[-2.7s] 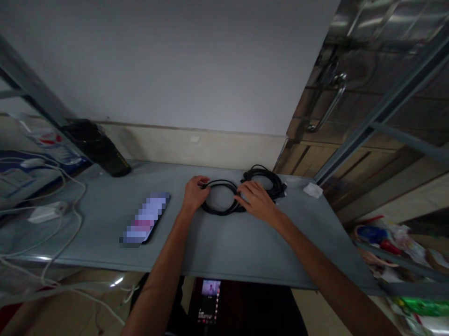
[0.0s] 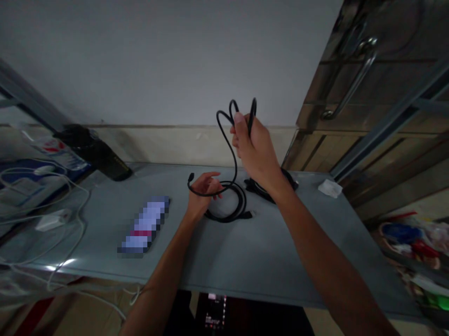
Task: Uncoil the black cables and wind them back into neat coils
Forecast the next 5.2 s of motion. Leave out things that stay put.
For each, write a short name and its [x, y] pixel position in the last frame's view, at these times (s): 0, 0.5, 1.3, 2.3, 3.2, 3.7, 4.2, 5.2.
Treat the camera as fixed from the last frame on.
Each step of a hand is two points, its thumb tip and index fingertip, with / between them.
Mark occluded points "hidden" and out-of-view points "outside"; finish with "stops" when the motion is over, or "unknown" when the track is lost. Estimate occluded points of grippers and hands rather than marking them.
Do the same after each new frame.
black cable: [230, 140] [229, 161] [231, 172] [269, 141] [286, 139] [219, 177] [216, 176] [224, 192]
left hand: [219, 179]/[220, 175] [220, 184]/[220, 178] [207, 179]/[217, 171] [195, 180]/[199, 164] [194, 179]/[199, 164] [191, 169]/[210, 167] [198, 173]/[204, 165] [215, 189]/[209, 179]
right hand: [237, 111]/[230, 130] [238, 128]/[236, 140] [226, 159]/[234, 171] outside/[406, 75] outside [210, 164]/[212, 170] [206, 202]/[204, 188] unknown

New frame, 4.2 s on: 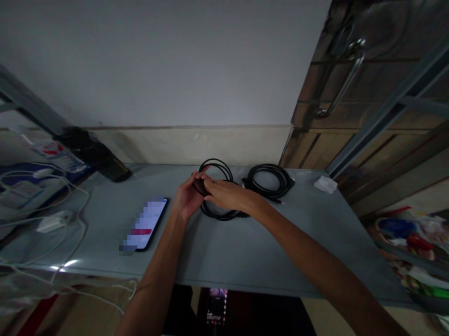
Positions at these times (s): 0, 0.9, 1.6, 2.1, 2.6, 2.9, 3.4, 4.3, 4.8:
black cable: [213, 174] [222, 190] [221, 190] [218, 191] [225, 198] stops
black cable: [269, 181] [269, 181] [269, 181] [269, 181] [269, 181] [269, 180] [270, 158] [225, 155] [211, 174]
left hand: [196, 172]/[202, 165] [214, 187]/[207, 178] [213, 187]/[208, 177] [212, 181]/[208, 177] [196, 171]/[194, 172] [193, 172]/[191, 173] [193, 171]/[192, 173] [197, 171]/[207, 174] [197, 170]/[200, 176]

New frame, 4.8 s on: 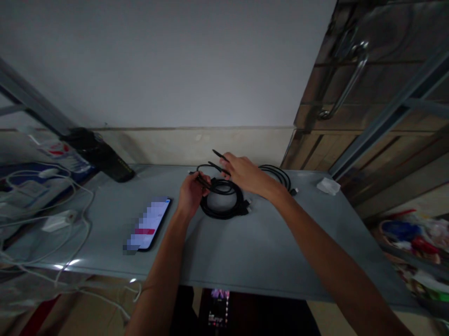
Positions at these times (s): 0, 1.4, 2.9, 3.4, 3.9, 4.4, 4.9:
black cable: [215, 175] [278, 143] [223, 187] [225, 193] [229, 193] [229, 200] [229, 200]
black cable: [276, 178] [276, 178] [276, 178] [276, 178] [267, 166] [259, 155] [221, 165]
left hand: [200, 171]/[203, 176] [189, 174]/[195, 171] [212, 183]/[205, 173] [210, 178]/[206, 176] [211, 177]/[207, 176] [205, 174]/[204, 175] [203, 171]/[214, 180]
right hand: [222, 164]/[221, 168] outside/[432, 11] [215, 220]/[217, 211] [250, 196]/[253, 186] unknown

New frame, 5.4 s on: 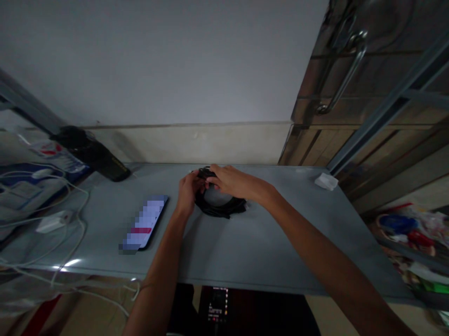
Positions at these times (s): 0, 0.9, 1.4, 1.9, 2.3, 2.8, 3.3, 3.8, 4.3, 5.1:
black cable: [206, 175] [260, 147] [272, 139] [275, 127] [264, 138] [220, 165] [218, 178] [220, 183] [229, 192] [236, 195]
left hand: [198, 170]/[206, 179] [192, 168]/[199, 177] [188, 166]/[192, 180] [189, 168]/[193, 179] [188, 166]/[192, 180] [189, 167]/[195, 179] [201, 172]/[200, 175] [204, 179]/[197, 170] [218, 186]/[216, 175] [225, 190]/[227, 177]
right hand: [210, 181]/[210, 180] [372, 51]/[335, 81] unknown

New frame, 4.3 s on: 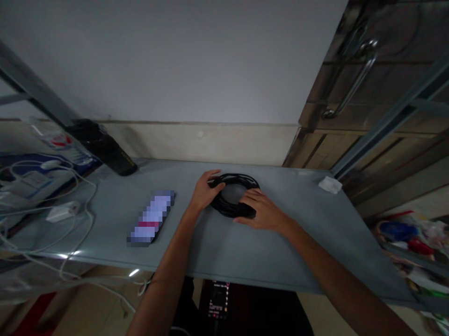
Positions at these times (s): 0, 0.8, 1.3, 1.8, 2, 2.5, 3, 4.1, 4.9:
black cable: [234, 190] [241, 193] [245, 194] [246, 194] [246, 194] [246, 194] [246, 194] [267, 177] [275, 172]
left hand: [224, 184]/[222, 173] [230, 188]/[232, 176] [236, 182]/[236, 176] [207, 167]/[209, 168] [205, 167]/[207, 167] [208, 168]/[209, 169] [206, 168]/[203, 168] [208, 169]/[206, 172] [210, 169]/[209, 172]
right hand: [233, 223]/[238, 208] [255, 188]/[253, 175] [259, 183]/[258, 174] [282, 166]/[280, 165] [284, 166]/[282, 165] [285, 164]/[283, 165] [281, 169]/[275, 169] [251, 196]/[261, 190] [270, 176]/[271, 179]

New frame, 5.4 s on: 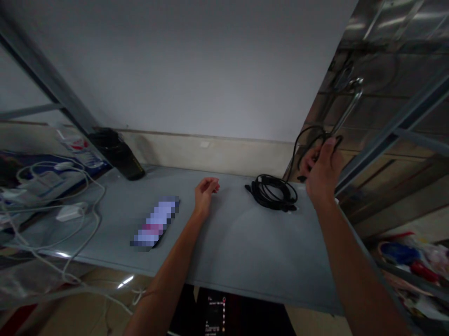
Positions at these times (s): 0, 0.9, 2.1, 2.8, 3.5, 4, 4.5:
black cable: [259, 181] [225, 172] [259, 162] [266, 159] [255, 165] [211, 185] [216, 184]
left hand: [219, 179]/[218, 182] [219, 180]/[220, 183] [192, 181]/[193, 176] [188, 180]/[192, 176] [189, 178]/[194, 176] [196, 175]/[205, 177] [208, 182]/[202, 180]

